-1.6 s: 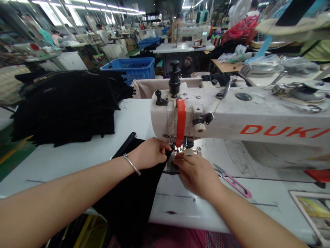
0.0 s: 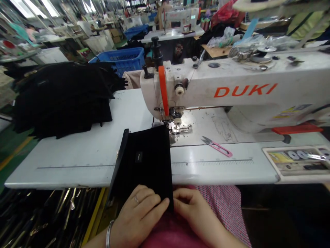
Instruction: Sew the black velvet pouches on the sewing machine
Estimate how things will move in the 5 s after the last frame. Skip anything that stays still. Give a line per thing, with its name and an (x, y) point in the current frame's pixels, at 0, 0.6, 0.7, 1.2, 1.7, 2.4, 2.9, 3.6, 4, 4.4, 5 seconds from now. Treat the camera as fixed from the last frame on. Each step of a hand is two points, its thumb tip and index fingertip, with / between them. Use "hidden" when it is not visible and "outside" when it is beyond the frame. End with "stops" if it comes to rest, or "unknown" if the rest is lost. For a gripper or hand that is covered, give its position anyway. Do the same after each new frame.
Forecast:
black velvet zip pouch: (144, 167) (144, 167) (144, 167) (144, 164) (145, 154) (146, 131) (145, 120) (144, 110) (140, 114) (142, 164) (140, 152)
left hand: (162, 207)/(170, 202) (160, 210)/(169, 206) (161, 211)/(169, 208) (156, 197)/(172, 181) (165, 190)/(170, 179) (163, 160)/(170, 159) (162, 144)/(169, 143) (164, 128)/(167, 128) (160, 134)/(163, 130) (163, 145)/(169, 137) (163, 157)/(169, 144)
right hand: (166, 200)/(166, 206) (166, 217)/(172, 223) (166, 220)/(174, 225) (175, 208)/(170, 210) (171, 189)/(167, 192) (172, 162)/(167, 160) (173, 148)/(167, 143) (175, 138)/(169, 133) (174, 138)/(170, 134) (175, 140)/(168, 138) (181, 152)/(172, 153)

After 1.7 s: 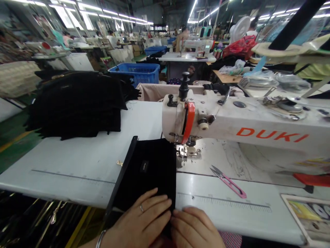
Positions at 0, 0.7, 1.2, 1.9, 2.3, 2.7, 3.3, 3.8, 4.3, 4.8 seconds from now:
black velvet zip pouch: (148, 176) (153, 149) (154, 136) (154, 126) (150, 129) (144, 188) (143, 173) (143, 175) (145, 159) (144, 143)
left hand: (166, 230)/(173, 214) (167, 188)/(175, 187) (167, 166)/(175, 166) (171, 147)/(174, 148) (167, 154)/(170, 149) (169, 169)/(176, 160) (168, 184)/(175, 168) (170, 208)/(179, 191) (171, 187)/(178, 175) (172, 167)/(177, 158)
right hand: (173, 229)/(167, 232) (179, 194)/(172, 188) (180, 174)/(174, 166) (182, 161)/(177, 155) (181, 161)/(177, 156) (182, 164)/(175, 160) (188, 180)/(178, 180) (192, 194)/(182, 194) (186, 180)/(173, 173) (186, 166)/(176, 156)

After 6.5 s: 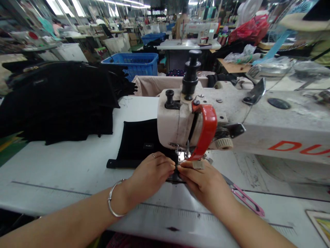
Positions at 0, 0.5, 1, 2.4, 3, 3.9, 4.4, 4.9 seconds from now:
black velvet zip pouch: (144, 144) (143, 137) (143, 137) (136, 140) (133, 161) outside hidden outside
left hand: (175, 169)/(177, 169) (175, 158)/(176, 158) (174, 156)/(177, 156) (171, 154)/(174, 155) (154, 223)/(162, 186) unknown
right hand: (184, 174)/(177, 171) (185, 163)/(178, 159) (185, 162)/(179, 159) (181, 160)/(178, 161) (189, 171)/(179, 168) outside unknown

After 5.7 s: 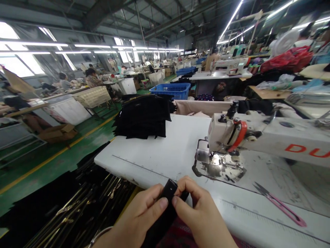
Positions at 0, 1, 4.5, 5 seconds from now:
black velvet zip pouch: (164, 219) (186, 212) hidden hidden
pink thread snips: (281, 205) (250, 201) hidden hidden
left hand: (170, 198)/(176, 201) (192, 196)/(195, 201) unknown
right hand: (177, 198)/(179, 202) (248, 204)/(244, 197) outside unknown

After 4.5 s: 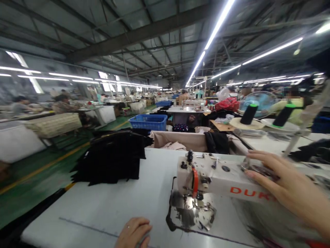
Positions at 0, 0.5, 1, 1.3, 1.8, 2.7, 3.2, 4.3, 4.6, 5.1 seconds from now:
black velvet zip pouch: (114, 146) (116, 146) (132, 197) (141, 244) (153, 246) outside outside outside outside outside

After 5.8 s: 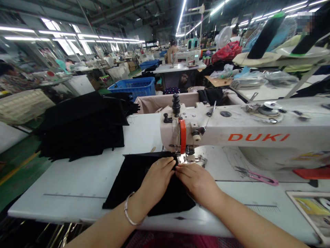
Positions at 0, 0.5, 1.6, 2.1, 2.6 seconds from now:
black velvet zip pouch: (147, 183) (147, 177) (148, 174) stops
left hand: (173, 168)/(177, 162) (172, 169)/(178, 161) (175, 189)/(180, 165) (159, 188)/(170, 176) (164, 182)/(177, 174)
right hand: (181, 179)/(174, 173) (180, 178)/(173, 173) (191, 182)/(176, 174) (190, 168)/(189, 168) (182, 212)/(183, 215)

